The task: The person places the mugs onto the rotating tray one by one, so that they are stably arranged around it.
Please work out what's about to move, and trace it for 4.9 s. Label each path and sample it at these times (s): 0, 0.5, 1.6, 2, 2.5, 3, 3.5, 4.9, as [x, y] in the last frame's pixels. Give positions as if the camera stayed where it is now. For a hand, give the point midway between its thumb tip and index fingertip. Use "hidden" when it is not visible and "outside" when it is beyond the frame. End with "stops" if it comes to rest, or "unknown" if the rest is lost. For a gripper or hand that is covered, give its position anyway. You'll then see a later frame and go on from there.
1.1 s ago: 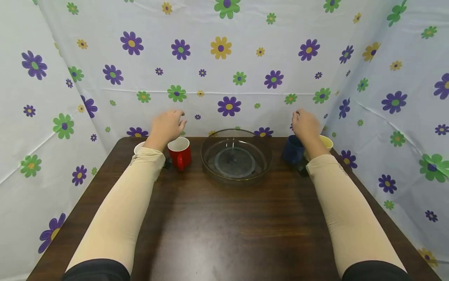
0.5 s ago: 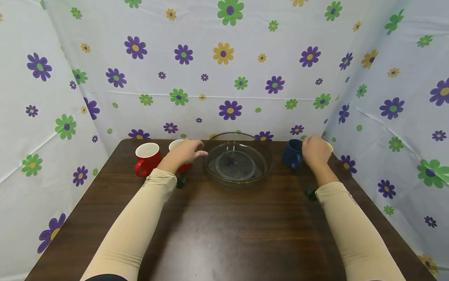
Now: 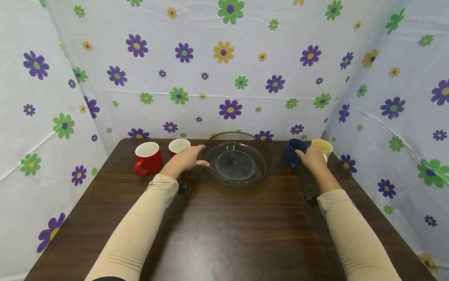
dark blue mug: [294, 152] [294, 152] [295, 153] [295, 151] [294, 148] [295, 144] [295, 140] [294, 137]
right hand: [303, 155] [299, 163] [307, 160] [307, 158] [308, 155] [308, 151] [309, 147] [314, 139]

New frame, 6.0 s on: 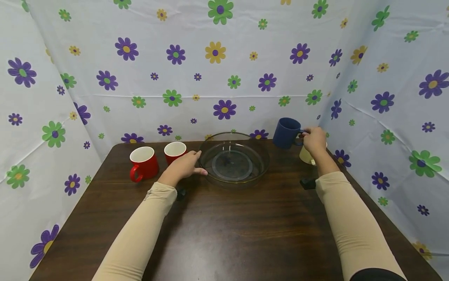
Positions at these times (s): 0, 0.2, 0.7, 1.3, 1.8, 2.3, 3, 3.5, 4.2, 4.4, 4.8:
dark blue mug: [286, 133] [286, 132] [284, 130] [283, 128] [279, 129] [277, 129] [272, 128] [270, 129] [265, 128] stops
right hand: [307, 132] [306, 131] [306, 129] [303, 127] [299, 127] [295, 128] [291, 126] [289, 126] [283, 126] stops

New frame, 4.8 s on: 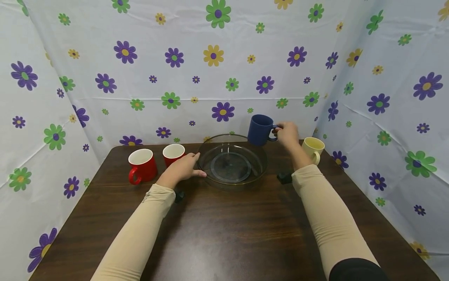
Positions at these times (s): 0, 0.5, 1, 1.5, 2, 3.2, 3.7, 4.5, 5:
dark blue mug: [260, 130] [257, 130] [255, 131] [250, 131] [245, 131] [232, 134] [231, 131] [221, 141] [220, 144]
right hand: [278, 127] [274, 127] [271, 127] [266, 127] [261, 128] [247, 131] [246, 128] [235, 136] [234, 139]

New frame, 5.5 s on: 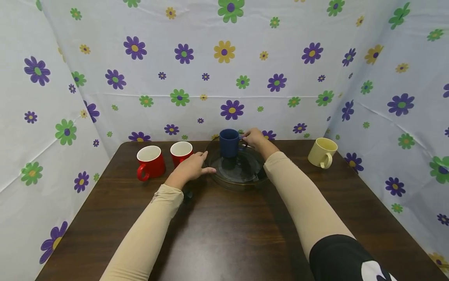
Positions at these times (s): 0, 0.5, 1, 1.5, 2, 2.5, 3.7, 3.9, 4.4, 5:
pale yellow mug: [323, 152] [323, 152] [323, 152] [323, 152] [325, 153] [325, 152] [319, 147] [317, 145] [311, 140] [302, 135]
right hand: [243, 137] [271, 122] [319, 128] [337, 144] [331, 158] [332, 158] [330, 154] [328, 152] [322, 145] [315, 139]

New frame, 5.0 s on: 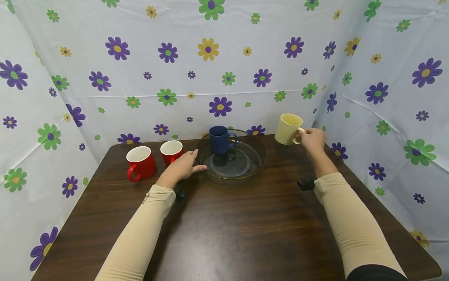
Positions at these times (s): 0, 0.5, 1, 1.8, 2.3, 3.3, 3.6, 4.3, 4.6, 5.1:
pale yellow mug: [288, 129] [282, 128] [275, 126] [266, 127] [263, 127] [257, 129] [255, 131] [250, 135] [248, 137] [245, 142]
right hand: [301, 132] [295, 130] [288, 128] [279, 129] [275, 129] [269, 131] [268, 132] [262, 136] [260, 139] [257, 143]

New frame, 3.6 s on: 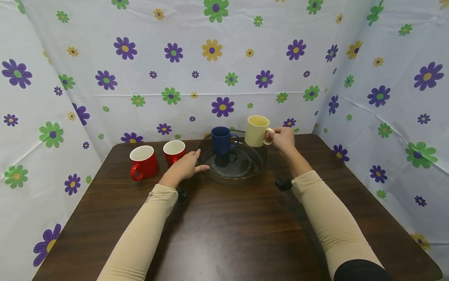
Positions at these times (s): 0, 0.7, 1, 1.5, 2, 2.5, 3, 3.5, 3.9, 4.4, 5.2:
pale yellow mug: [257, 131] [252, 135] [249, 138] [247, 143] [244, 147] [241, 147] stops
right hand: [269, 133] [264, 137] [261, 139] [258, 143] [253, 149] [245, 158] [240, 158] [239, 158] [239, 158] [258, 145] [261, 148]

